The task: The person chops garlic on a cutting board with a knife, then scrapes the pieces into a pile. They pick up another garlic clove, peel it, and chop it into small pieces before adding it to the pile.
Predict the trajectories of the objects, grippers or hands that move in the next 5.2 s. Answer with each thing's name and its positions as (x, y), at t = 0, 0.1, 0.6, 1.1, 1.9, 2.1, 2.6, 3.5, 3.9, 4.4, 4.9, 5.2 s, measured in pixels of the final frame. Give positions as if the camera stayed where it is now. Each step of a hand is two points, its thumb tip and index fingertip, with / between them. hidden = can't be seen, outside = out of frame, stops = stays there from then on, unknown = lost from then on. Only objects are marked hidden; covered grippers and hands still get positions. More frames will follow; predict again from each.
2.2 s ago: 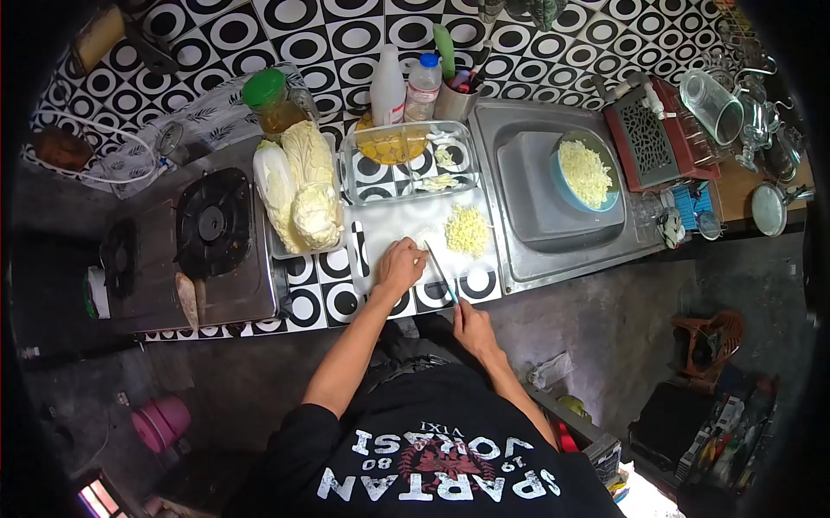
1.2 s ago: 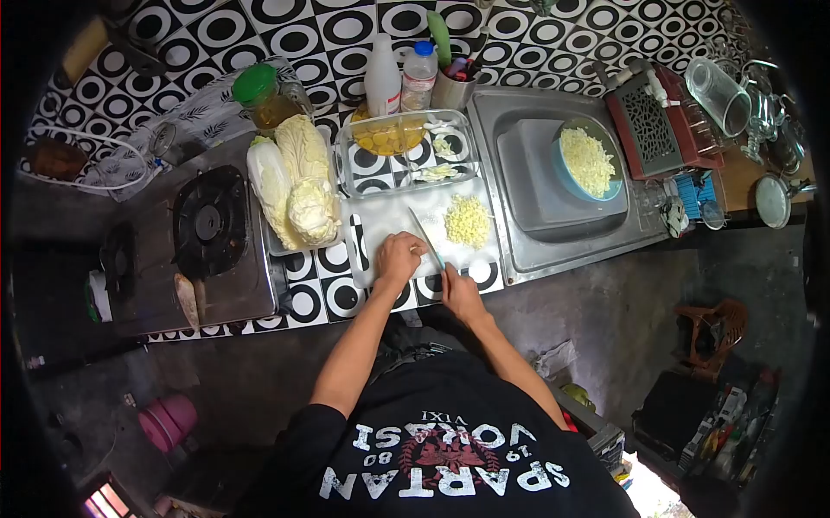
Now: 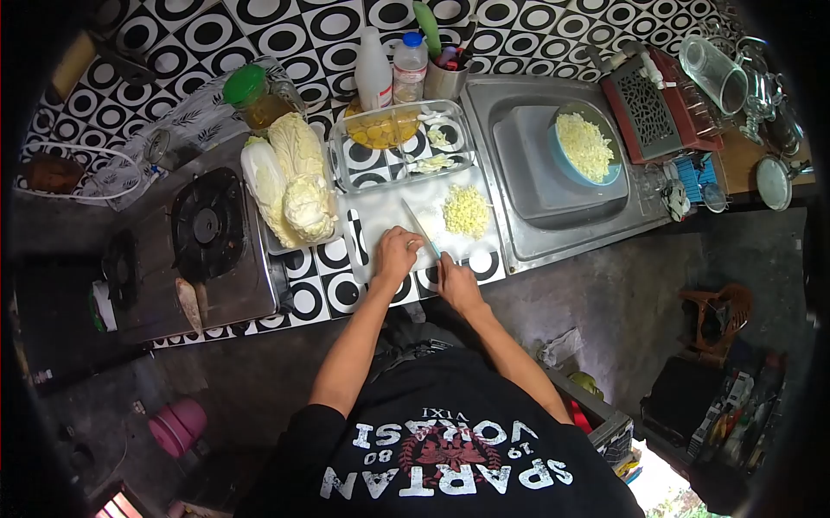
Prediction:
right hand: (440, 265)/(444, 263) (441, 263)/(445, 263) (438, 260)/(441, 258) (435, 257)/(437, 255) (429, 267)/(432, 266) (431, 255)/(433, 255) (426, 260)/(430, 261) (427, 255)/(430, 253) (429, 259)/(432, 258) (434, 274)/(437, 273) stops

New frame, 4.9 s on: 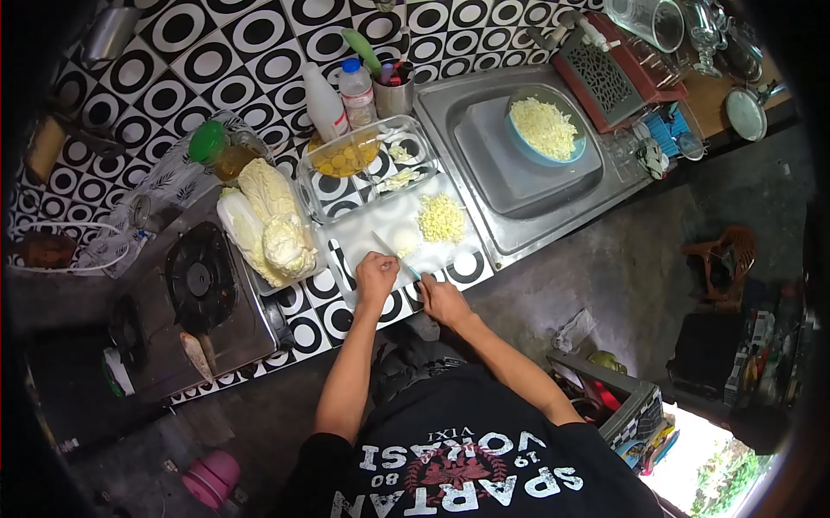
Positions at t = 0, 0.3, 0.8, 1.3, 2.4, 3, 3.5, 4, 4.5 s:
knife with light blue handle: (402, 262) (404, 259) (443, 276) (441, 246) (460, 232) stops
left hand: (394, 263)/(393, 259) (396, 262)/(393, 259) (401, 256)/(401, 243) (373, 243)/(372, 231) (379, 185)/(376, 179) (399, 184)/(397, 180) (389, 185)/(393, 178) (351, 190)/(352, 186) (347, 194)/(346, 185)
right hand: (421, 285)/(425, 284) (422, 282)/(425, 283) (462, 298)/(459, 291) (462, 268)/(458, 261) (481, 253)/(475, 241) stops

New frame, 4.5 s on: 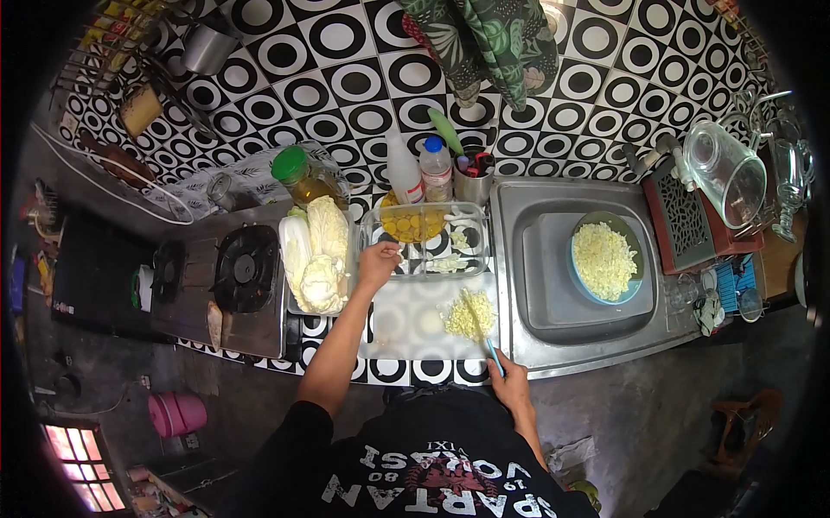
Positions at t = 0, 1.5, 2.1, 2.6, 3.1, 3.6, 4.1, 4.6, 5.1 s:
knife with light blue handle: (484, 335) (446, 353) (432, 351) (434, 361) (440, 364) (441, 359) (433, 353) (432, 346) (431, 346)
small pale garlic piece: (399, 251) (423, 335) stops
left hand: (397, 259)/(399, 251) (424, 344)/(418, 335) (425, 346)/(423, 342) (420, 345)/(411, 338) stops
right hand: (490, 362)/(493, 352) (449, 380)/(455, 371) (435, 378)/(445, 385) (435, 386)/(447, 393) (449, 393)/(458, 394) (449, 391)/(460, 392) (439, 391)/(447, 386) (441, 374)/(452, 373) (438, 372)/(448, 370)

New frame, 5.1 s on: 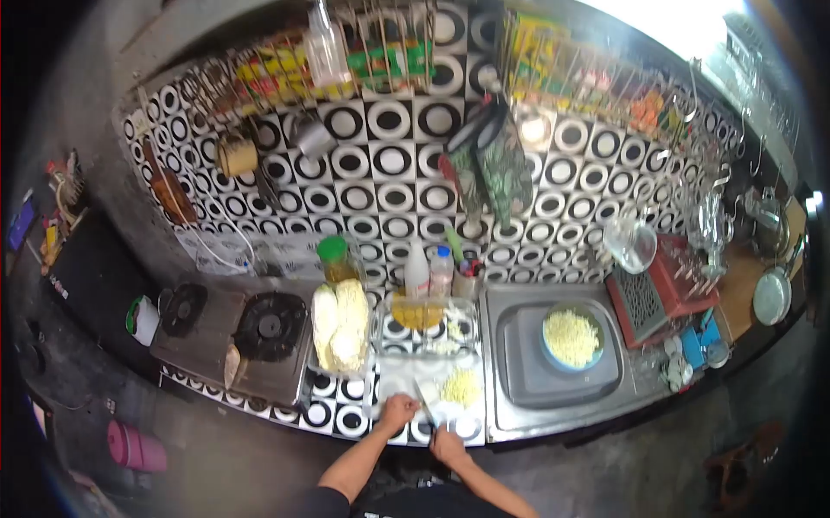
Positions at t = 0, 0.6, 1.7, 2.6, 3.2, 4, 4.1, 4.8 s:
knife with light blue handle: (428, 411) (429, 409) (426, 408) (421, 397) stops
right hand: (433, 432)/(441, 432) (432, 436)/(440, 438) (428, 434)/(436, 438) (424, 424)/(433, 425) (420, 426)/(429, 425) (419, 433)/(427, 431) (420, 429)/(428, 428) (418, 423)/(427, 428)

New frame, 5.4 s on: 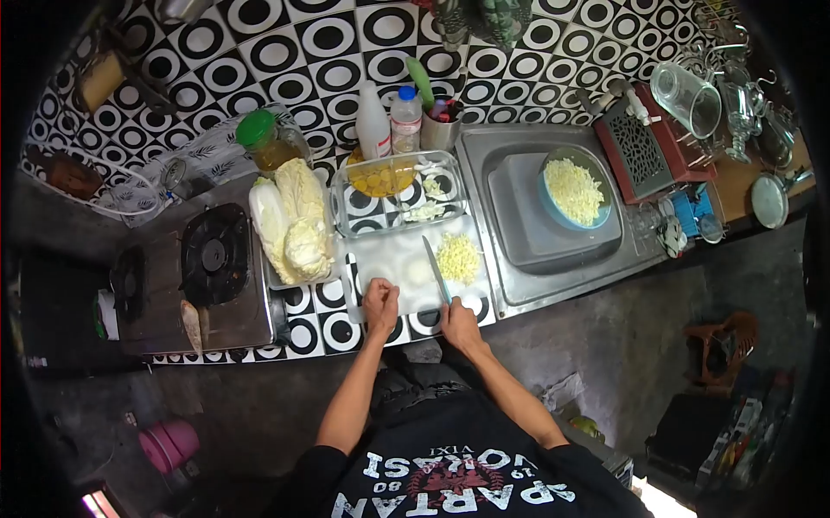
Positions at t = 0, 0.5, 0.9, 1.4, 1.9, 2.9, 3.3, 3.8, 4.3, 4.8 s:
knife with light blue handle: (438, 276) (447, 282) (461, 277) (477, 260) (483, 261) (446, 283) (453, 302) (438, 299) (427, 283) (420, 278)
small pale garlic piece: hidden hidden hidden hidden hidden hidden (413, 266) (416, 283) stops
left hand: (396, 287)/(389, 287) (392, 287)/(392, 281) (399, 286)/(396, 282) (419, 213)/(417, 208) (416, 206)/(416, 203) (375, 218)/(377, 216) (407, 274)/(410, 270) (415, 290)/(413, 284) stops
right hand: (443, 305)/(452, 310) (470, 303)/(473, 306) (487, 297)/(490, 300) (509, 282)/(504, 286) (513, 285)/(510, 292) (473, 311)/(475, 317) (470, 332)/(468, 340) (455, 326)/(464, 331) (441, 309)/(450, 312) (434, 302)/(445, 306)

